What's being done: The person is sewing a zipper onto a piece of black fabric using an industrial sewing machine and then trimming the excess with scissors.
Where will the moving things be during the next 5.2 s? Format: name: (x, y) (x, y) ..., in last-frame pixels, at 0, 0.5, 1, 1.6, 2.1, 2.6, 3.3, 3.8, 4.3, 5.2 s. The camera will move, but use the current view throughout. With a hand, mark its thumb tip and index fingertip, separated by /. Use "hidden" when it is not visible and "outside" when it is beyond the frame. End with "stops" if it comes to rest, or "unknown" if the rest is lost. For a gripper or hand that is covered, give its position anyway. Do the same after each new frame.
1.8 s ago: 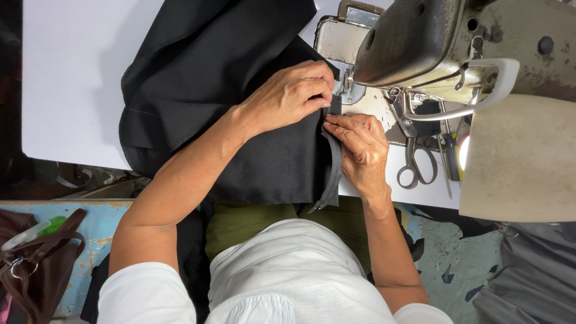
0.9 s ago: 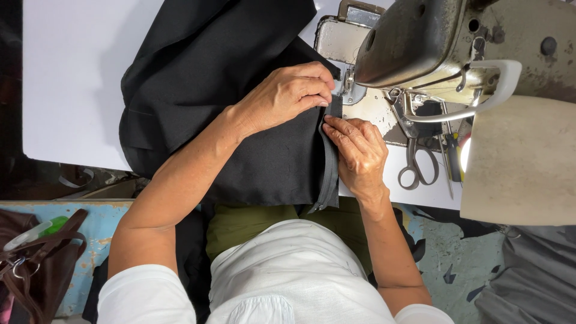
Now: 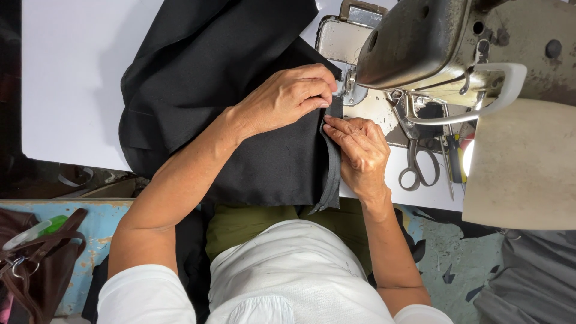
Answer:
black fabric piece: (226, 97) (226, 97) (225, 97) (226, 97) (234, 97) (231, 106) (231, 100) (237, 91) (245, 86) (225, 89)
dark gray zipper: (333, 160) (333, 160) (334, 160) (332, 160) (334, 163) (333, 166) (333, 164) (326, 162) (331, 154) (316, 161)
left hand: (330, 99)/(324, 104) (331, 99)/(324, 104) (334, 100)/(326, 103) (332, 97)/(329, 101) (318, 121)/(325, 124) (305, 113)/(322, 115) (311, 115)/(327, 115) (315, 116)/(334, 115) (320, 114)/(338, 109) (308, 121)/(320, 120)
right hand: (334, 129)/(323, 129) (332, 129)/(323, 129) (332, 130)/(323, 129) (331, 130)/(323, 129) (335, 130)/(326, 132) (329, 136)/(321, 135) (333, 135)/(323, 134) (348, 128)/(334, 111) (377, 105)/(371, 100) (347, 124)/(346, 111)

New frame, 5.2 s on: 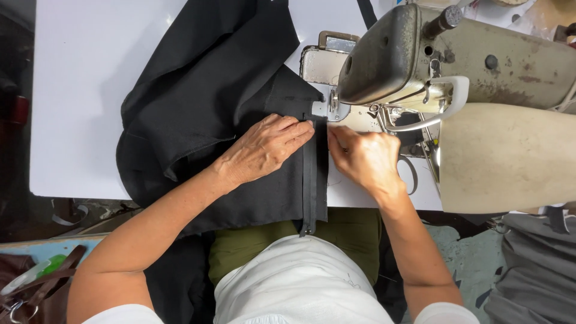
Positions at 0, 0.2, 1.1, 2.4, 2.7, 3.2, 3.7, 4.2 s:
left hand: (299, 140)/(310, 138) (298, 140)/(307, 140) (291, 136)/(298, 140) (295, 142)/(303, 141) stops
right hand: (335, 139)/(333, 128) (354, 117)/(355, 116) (346, 48)/(342, 60) (347, 137)/(349, 134) (344, 130)/(344, 123) (337, 131)/(340, 129) (346, 118)/(360, 124) (343, 121)/(338, 117)

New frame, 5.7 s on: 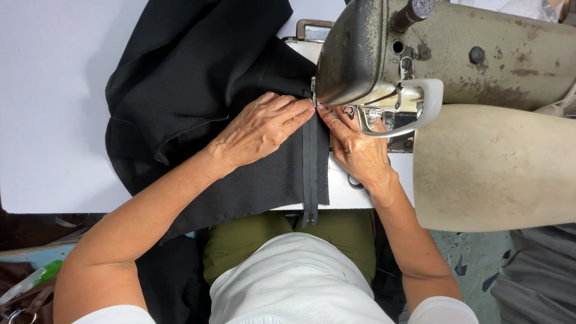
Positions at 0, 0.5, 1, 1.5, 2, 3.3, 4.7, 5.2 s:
black fabric piece: (214, 108) (211, 110) (211, 108) (209, 109) (206, 106) (212, 127) (205, 133) (208, 131)
left hand: (298, 119)/(312, 113) (293, 115)/(302, 114) (294, 119)/(298, 122) (291, 112)/(306, 114) (295, 116)/(296, 120) (293, 118)/(310, 110) (296, 141)/(306, 136) (301, 143)/(309, 134)
right hand: (338, 127)/(319, 114) (358, 109)/(358, 107) (340, 90)/(345, 102) (430, 188)/(428, 186) (514, 173)/(535, 164) (316, 197)/(305, 186) (319, 175)/(309, 173) (317, 174)/(308, 173)

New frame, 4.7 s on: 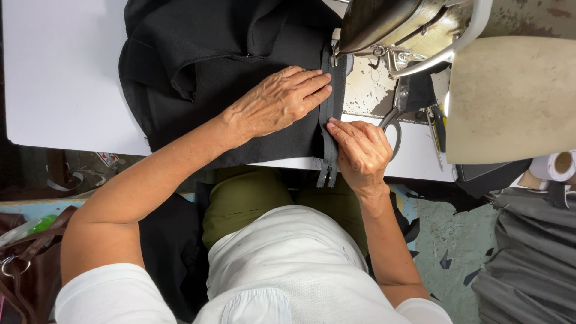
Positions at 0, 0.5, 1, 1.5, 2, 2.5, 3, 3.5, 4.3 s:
black fabric piece: (227, 76) (229, 76) (231, 75) (232, 75) (233, 68) (236, 56) (236, 53) (234, 47) (229, 33)
dark gray zipper: (327, 115) (328, 114) (326, 115) (327, 115) (328, 116) (326, 115) (326, 111) (327, 102) (329, 78)
left hand: (316, 96)/(325, 93) (319, 100)/(327, 92) (328, 103)/(326, 90) (328, 106)/(329, 89) (330, 108)/(331, 88) (324, 117)/(330, 97) (323, 114)/(330, 93) (323, 102)/(330, 81) (325, 76)/(331, 54)
right hand: (337, 128)/(327, 126) (335, 128)/(325, 127) (336, 128)/(326, 128) (337, 128)/(325, 128) (335, 131)/(323, 128) (335, 137)/(322, 126) (335, 137)/(322, 121) (325, 127)/(321, 112) (331, 101)/(322, 88)

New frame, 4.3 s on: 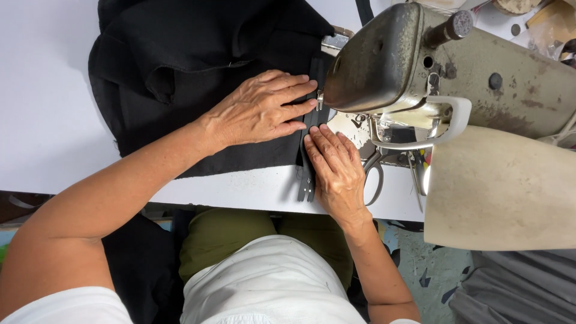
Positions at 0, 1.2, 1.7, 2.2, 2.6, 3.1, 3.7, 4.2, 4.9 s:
black fabric piece: (209, 81) (212, 100) (212, 100) (212, 103) (213, 102) (215, 82) (213, 70) (220, 58) (219, 41)
dark gray zipper: (311, 128) (314, 127) (312, 126) (312, 127) (310, 126) (313, 122) (313, 101) (317, 78) (318, 60)
left hand: (307, 125)/(313, 103) (296, 137)/(305, 133) (291, 140)/(304, 135) (292, 140)/(303, 138) (285, 146)/(300, 151) (282, 144)/(302, 150) (283, 126)/(301, 132) (291, 106)/(306, 112) (287, 82)/(313, 86)
right hand: (312, 154)/(304, 138) (308, 156)/(305, 148) (309, 165)/(304, 160) (310, 165)/(304, 159) (308, 169)/(303, 162) (306, 178)/(302, 165) (305, 159)/(304, 146) (308, 140)/(308, 127) (318, 162)/(314, 147)

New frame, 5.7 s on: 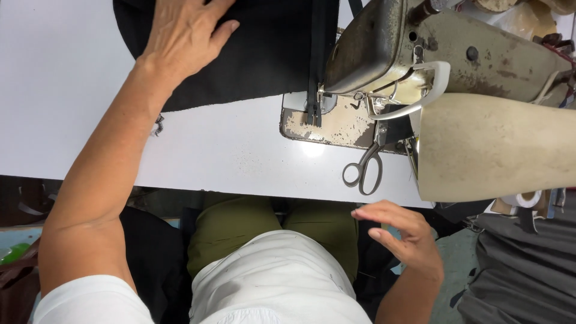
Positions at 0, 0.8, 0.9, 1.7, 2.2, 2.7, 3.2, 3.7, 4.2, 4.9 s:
black fabric piece: (249, 102) (269, 162) (279, 172) (356, 169) (346, 173) stops
dark gray zipper: (308, 76) (294, 102) (295, 99) (324, 139) (327, 137) (326, 136) (325, 137) (325, 135) (324, 136) (319, 137)
right hand: (368, 230)/(358, 216) (304, 228)/(300, 219) (342, 230)/(338, 216) (407, 139)/(428, 121) (321, 137)/(328, 108) (335, 131)/(330, 108) (344, 130)/(337, 112) (343, 134)/(327, 116) (343, 133)/(326, 120) (335, 141)/(325, 123)

